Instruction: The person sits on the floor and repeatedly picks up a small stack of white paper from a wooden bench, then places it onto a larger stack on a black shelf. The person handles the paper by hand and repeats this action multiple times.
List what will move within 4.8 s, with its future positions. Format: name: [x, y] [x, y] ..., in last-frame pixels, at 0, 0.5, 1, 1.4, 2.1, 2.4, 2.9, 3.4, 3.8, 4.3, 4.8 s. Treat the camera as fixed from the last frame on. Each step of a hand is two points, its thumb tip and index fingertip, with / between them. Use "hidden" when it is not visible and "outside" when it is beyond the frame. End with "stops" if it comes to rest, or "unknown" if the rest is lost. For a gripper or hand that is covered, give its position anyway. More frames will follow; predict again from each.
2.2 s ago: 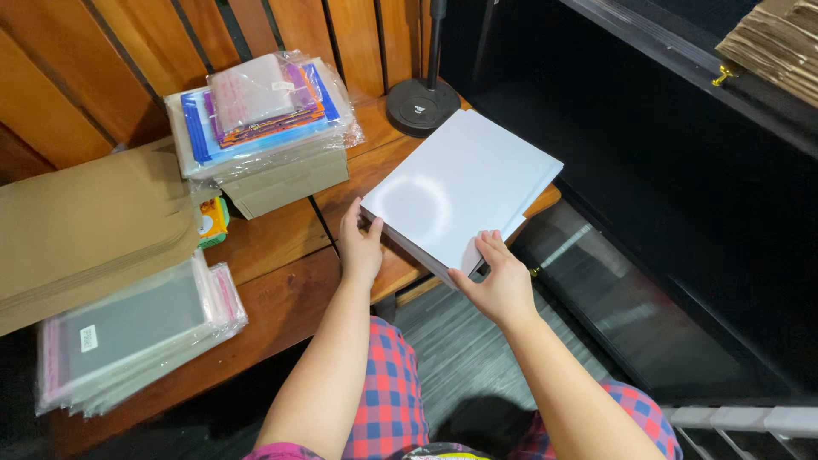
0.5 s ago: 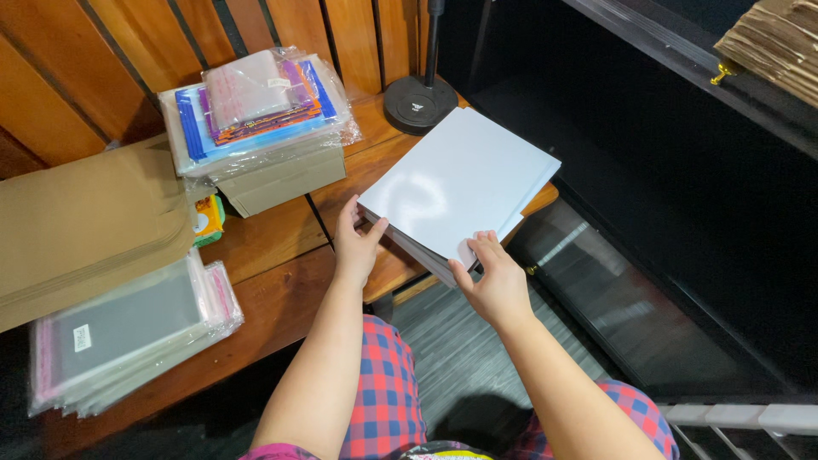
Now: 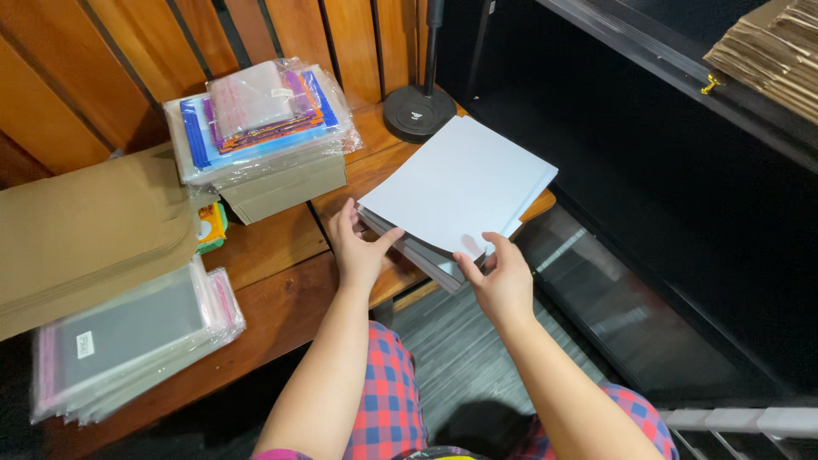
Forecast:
small stack of white paper: [456, 188] [457, 189] [460, 193] [461, 191] [461, 191] [461, 189] [461, 189] [460, 189] [461, 185] [461, 184] [486, 145]
left hand: [402, 232]/[349, 200] [380, 215]/[350, 193] [383, 205]/[372, 196] [402, 228]/[386, 223] [410, 234]/[406, 219] [407, 230]/[407, 217] [406, 228]/[407, 216] [407, 227]/[407, 216] [408, 222]/[385, 207] [426, 236]/[392, 197] [429, 222]/[384, 156]
right hand: [456, 256]/[485, 239] [465, 259]/[501, 245] [477, 263]/[504, 240] [510, 251]/[524, 224] [501, 234]/[503, 219] [504, 235]/[502, 223] [504, 235]/[502, 219] [503, 235]/[502, 220] [517, 222]/[529, 213] [509, 237]/[511, 219] [545, 213]/[550, 183]

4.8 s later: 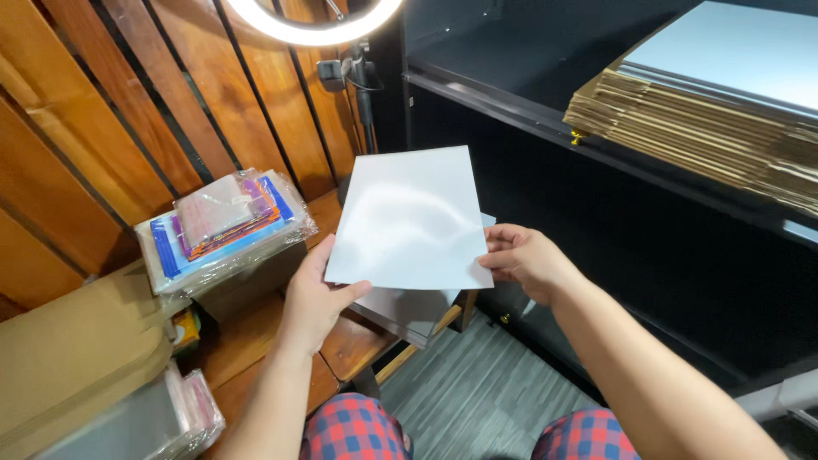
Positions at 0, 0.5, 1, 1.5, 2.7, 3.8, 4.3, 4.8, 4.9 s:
small stack of white paper: [412, 217] [504, 104] [732, 6] [791, 21] [779, 41] [745, 61] stops
left hand: [375, 289]/[330, 240] [441, 174]/[386, 113] [632, 65]/[584, 9] [689, 52]/[650, 8] [680, 72]/[641, 41] [642, 115]/[624, 88] [456, 272]/[446, 257] [363, 295]/[351, 286] [357, 299]/[344, 290]
right hand: [475, 262]/[475, 236] [610, 158]/[607, 123] outside outside outside outside unknown

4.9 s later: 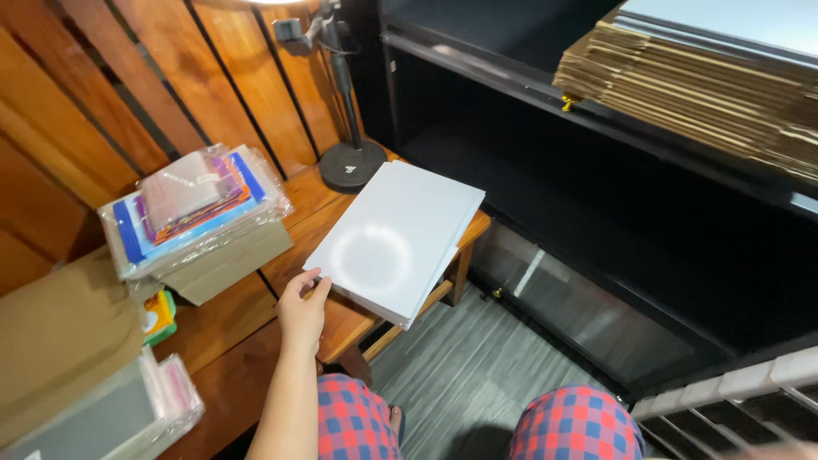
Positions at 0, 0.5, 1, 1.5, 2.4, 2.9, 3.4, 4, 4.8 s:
left hand: [334, 280]/[321, 270] [325, 290]/[314, 282] [321, 276]/[294, 260] [337, 283]/[301, 259] [335, 282]/[302, 261] [333, 278]/[298, 257] [321, 258]/[304, 250] [328, 276]/[313, 265] [348, 284]/[327, 275]
right hand: [688, 363]/[655, 386] [421, 282]/[426, 264] [381, 318]/[406, 276] [379, 314]/[408, 275] [377, 307]/[405, 278] [384, 302]/[411, 282] [401, 295]/[428, 276] [432, 297]/[452, 273] [451, 267]/[460, 245]

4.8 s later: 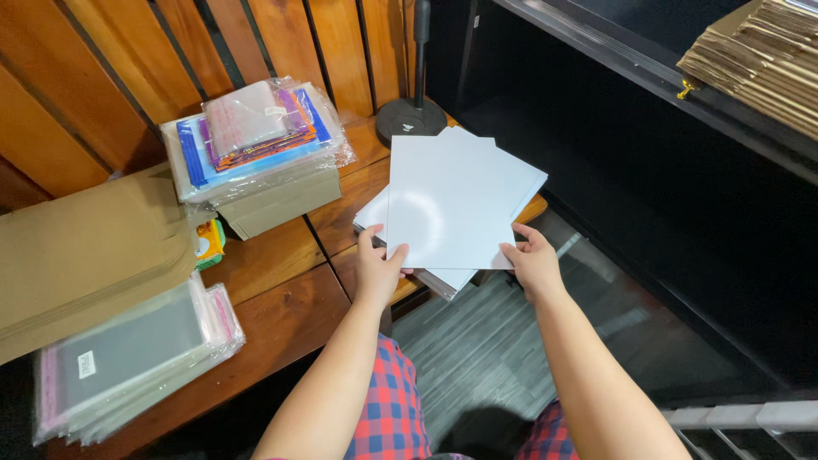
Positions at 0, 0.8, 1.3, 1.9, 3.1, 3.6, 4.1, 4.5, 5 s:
small stack of white paper: [446, 201] [448, 196] [443, 197] [473, 138] outside outside outside outside outside
left hand: [404, 245]/[381, 232] [402, 239]/[376, 221] [428, 256]/[387, 209] [442, 216]/[397, 147] outside outside outside outside outside
right hand: [505, 246]/[517, 225] [509, 235]/[514, 227] [500, 240]/[502, 225] [553, 201]/[560, 173] outside outside outside outside outside

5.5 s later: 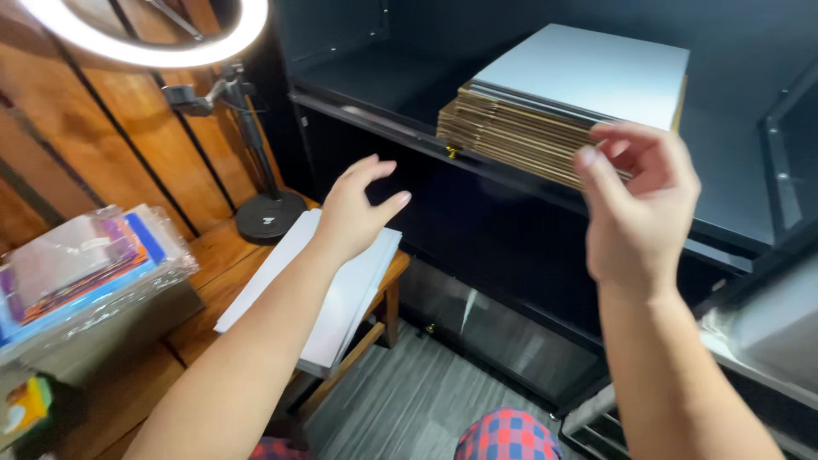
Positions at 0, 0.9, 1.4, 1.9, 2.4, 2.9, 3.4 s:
small stack of white paper: [326, 291] [326, 291] [326, 291] [326, 291] [326, 291] [318, 278] [318, 276]
left hand: [402, 197]/[393, 166] [244, 341]/[214, 324] [250, 342]/[211, 324] [245, 337]/[215, 322] [248, 339]/[214, 324] [237, 335]/[210, 323] [232, 318]/[213, 315]
right hand: [583, 149]/[601, 131] [332, 357]/[341, 321] [314, 368]/[334, 329] [309, 365]/[333, 328] [307, 365]/[331, 328] [307, 356]/[329, 327] [315, 354]/[337, 336]

